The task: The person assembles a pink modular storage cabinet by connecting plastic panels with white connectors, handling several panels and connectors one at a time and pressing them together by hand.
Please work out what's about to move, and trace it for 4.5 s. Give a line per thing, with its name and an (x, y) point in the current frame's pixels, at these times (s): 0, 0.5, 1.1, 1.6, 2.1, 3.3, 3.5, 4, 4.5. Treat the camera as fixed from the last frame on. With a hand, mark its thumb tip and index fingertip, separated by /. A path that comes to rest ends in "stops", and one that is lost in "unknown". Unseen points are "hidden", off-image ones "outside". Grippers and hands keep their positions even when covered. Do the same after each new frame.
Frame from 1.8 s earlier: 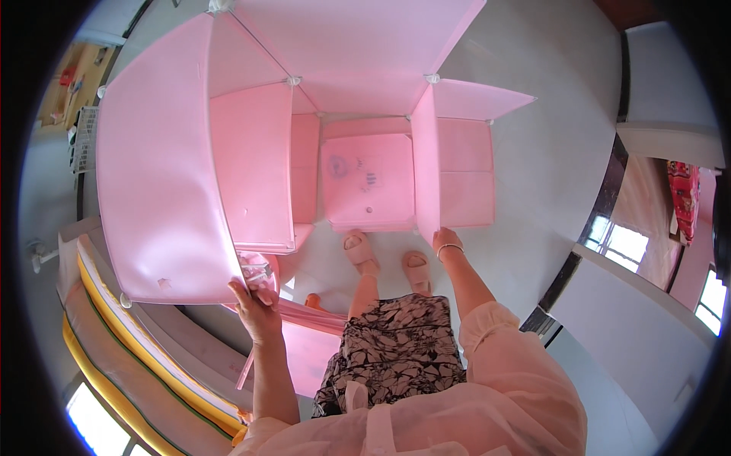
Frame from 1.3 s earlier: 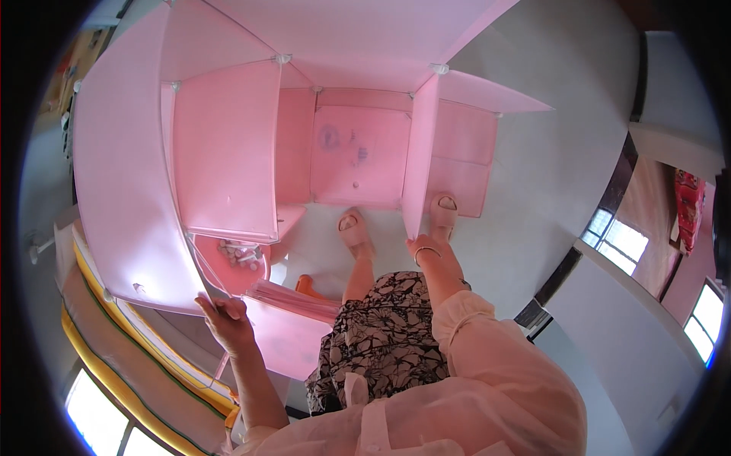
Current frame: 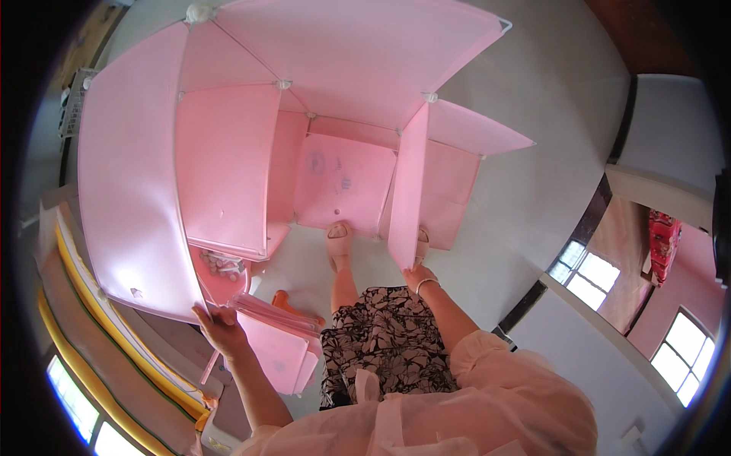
pink modular cabinet: (303, 171) (288, 169) (296, 152) (283, 169) (309, 183) stops
pink square plastic panel: (360, 51) (360, 51) (324, 44) (338, 88) (336, 85) (376, 90) (354, 107) (432, 70) (578, 152)
pink plastic panel with a small tear: (135, 188) (149, 225) stops
left hand: (191, 309)/(216, 319) (348, 119)/(339, 64) outside (373, 61)/(376, 45) (213, 100)/(193, 74) (221, 152)/(206, 112) (234, 151)/(222, 105) (209, 126)/(201, 94) (209, 128)/(198, 103)
right hand: (405, 267)/(411, 269) (376, 269)/(377, 282) (374, 265)/(373, 277) (450, 127)/(481, 98) (382, 67)/(411, 70) (422, 70)/(442, 74) (321, 66)/(325, 62) (430, 8)/(444, 5) (676, 208)/(670, 203)

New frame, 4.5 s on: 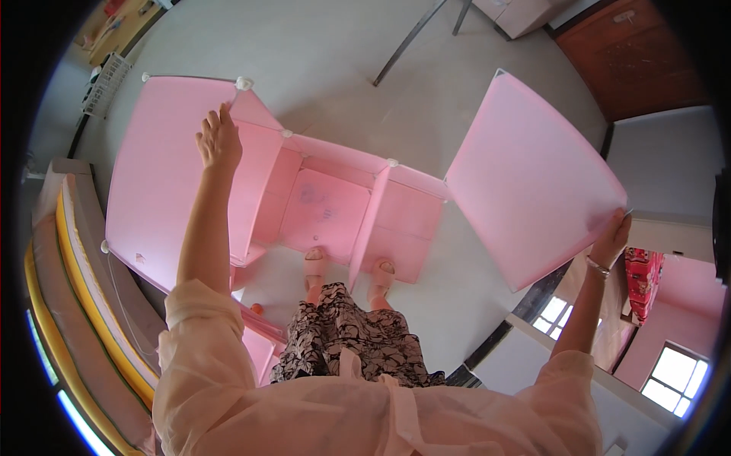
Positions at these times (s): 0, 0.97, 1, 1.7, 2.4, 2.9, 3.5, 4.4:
pink square plastic panel: (531, 182) (313, 395) (305, 397) (248, 369) (238, 393) (227, 381) stops
pink plastic panel with a small tear: (166, 171) (166, 171) (166, 171) (166, 171) (166, 171) (166, 171) (178, 190) (177, 200)
left hand: (231, 129)/(228, 106) (324, 406)/(325, 396) (316, 411)/(317, 402) (276, 407)/(274, 401) (268, 351)/(272, 348) (152, 309)/(153, 310) (131, 256)/(133, 259) (144, 260)/(134, 256)
right hand: (619, 211)/(615, 210) (391, 400)/(382, 402) (378, 398)/(368, 400) (382, 342)/(382, 339) (416, 315)/(417, 317) (303, 302)/(310, 308) (257, 289)/(269, 300) (268, 302)/(283, 315)

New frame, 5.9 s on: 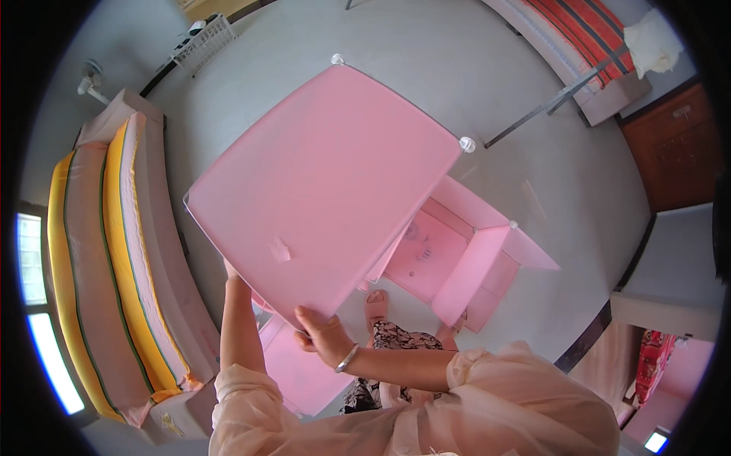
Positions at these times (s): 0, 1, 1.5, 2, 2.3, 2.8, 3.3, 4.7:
pink plastic panel with a small tear: (323, 188) (346, 183) (334, 192) (328, 199) (341, 195) (378, 187) (367, 193) (357, 204)
white round connector: (467, 145) (464, 112) (473, 144) (481, 180) (431, 282) (350, 343) hidden hidden
left hand: (237, 238)/(238, 231) (336, 294)/(337, 290) (281, 318)/(286, 319) (302, 317)/(311, 323) (348, 301)/(360, 306) (354, 329)/(362, 327) (273, 287)/(258, 278) (254, 234)/(245, 223)
right hand: (300, 308)/(305, 326) (460, 107)/(472, 119) (489, 128)/(489, 142) (481, 172)/(475, 176) (449, 266)/(446, 270) (368, 333)/(364, 324) (383, 304)/(368, 304) (401, 318)/(397, 326)

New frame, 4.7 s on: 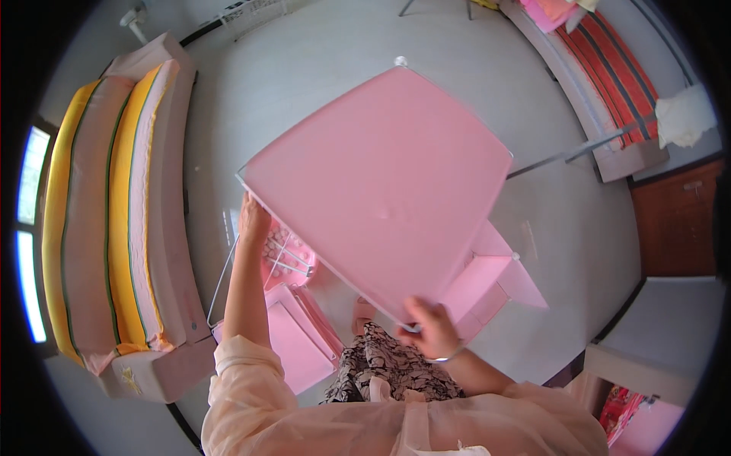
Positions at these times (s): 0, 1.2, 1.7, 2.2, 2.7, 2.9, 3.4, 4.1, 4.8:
pink square plastic panel: (522, 285) (522, 285) (522, 285) (448, 187) (280, 84) (273, 72) (261, 35) outside (476, 13)
pink plastic panel with a small tear: (383, 188) (437, 255) stops
left hand: (268, 198)/(260, 186) (398, 315)/(392, 310) (429, 278)/(420, 280) (393, 213)/(388, 218) (281, 128)/(287, 133) (288, 134)/(297, 137) (291, 139)/(300, 142) (355, 22)/(355, 27) outside/(495, 8)
right hand: (411, 304)/(404, 313) (495, 414)/(490, 414) (505, 383)/(500, 386) (447, 199)/(452, 192) (285, 89)/(287, 91) (282, 47)/(281, 49) (273, 9)/(273, 7) outside outside

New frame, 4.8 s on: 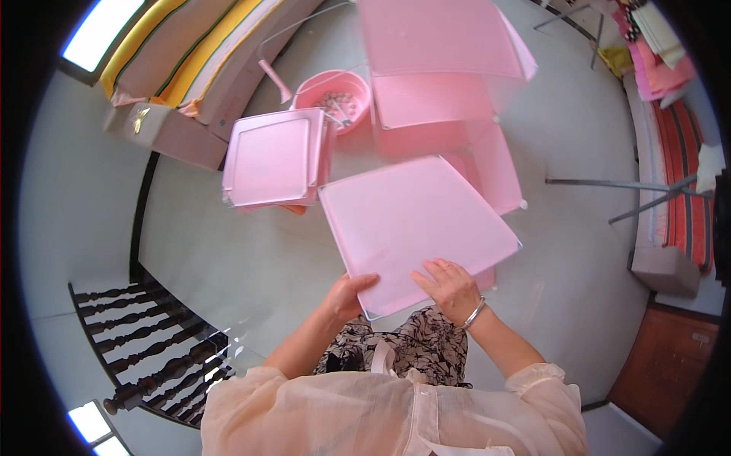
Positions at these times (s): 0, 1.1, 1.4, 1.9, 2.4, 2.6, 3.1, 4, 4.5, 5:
pink square plastic panel: (417, 234) (286, 167) stops
pink plastic panel with a small tear: (434, 34) (434, 34) (434, 34) (434, 34) (434, 34) (434, 34) (434, 34) (470, 62) (519, 21) (536, 60)
left hand: (377, 275)/(385, 263) (314, 280)/(311, 280) (349, 265)/(346, 262) (432, 287)/(428, 286) (461, 290)/(459, 290) (520, 255)/(516, 257) (535, 206)/(532, 208) (491, 133)/(490, 132) (543, 122)/(542, 133) (574, 198)/(573, 217)
right hand: (435, 283)/(421, 269) (437, 337)/(437, 335) (471, 385)/(467, 386) (513, 393)/(509, 393) (586, 313)/(581, 314) (603, 306)/(600, 308) (611, 253)/(610, 256) (541, 51)/(533, 48) (528, 41)/(516, 32) (530, 44)/(521, 34)

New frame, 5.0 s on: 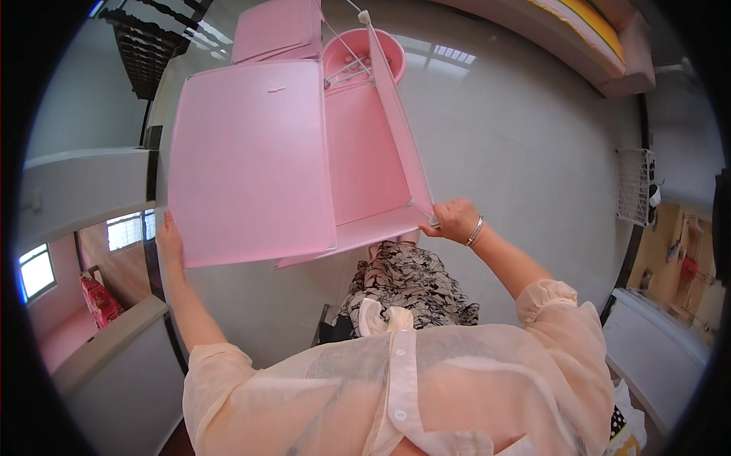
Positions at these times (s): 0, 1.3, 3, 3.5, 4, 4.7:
pink plastic panel with a small tear: (251, 165) (586, 195) outside (297, 10) (286, 11) (293, 17)
metal wire frame with a pink strip: (340, 28) (340, 28) (363, 34) outside (365, 16) (384, 8)
white round connector: (364, 17) (364, 17) (397, 63) (398, 51) (399, 39) (423, 52)
left hand: (169, 209)/(181, 225) (268, 224)/(237, 237) (408, 74)/(390, 78) (375, 5)/outside (414, 50)/(396, 56) (435, 59)/(432, 68)
right hand: (419, 225)/(442, 216) (602, 170)/(642, 145) outside outside outside (423, 29)/(421, 29)

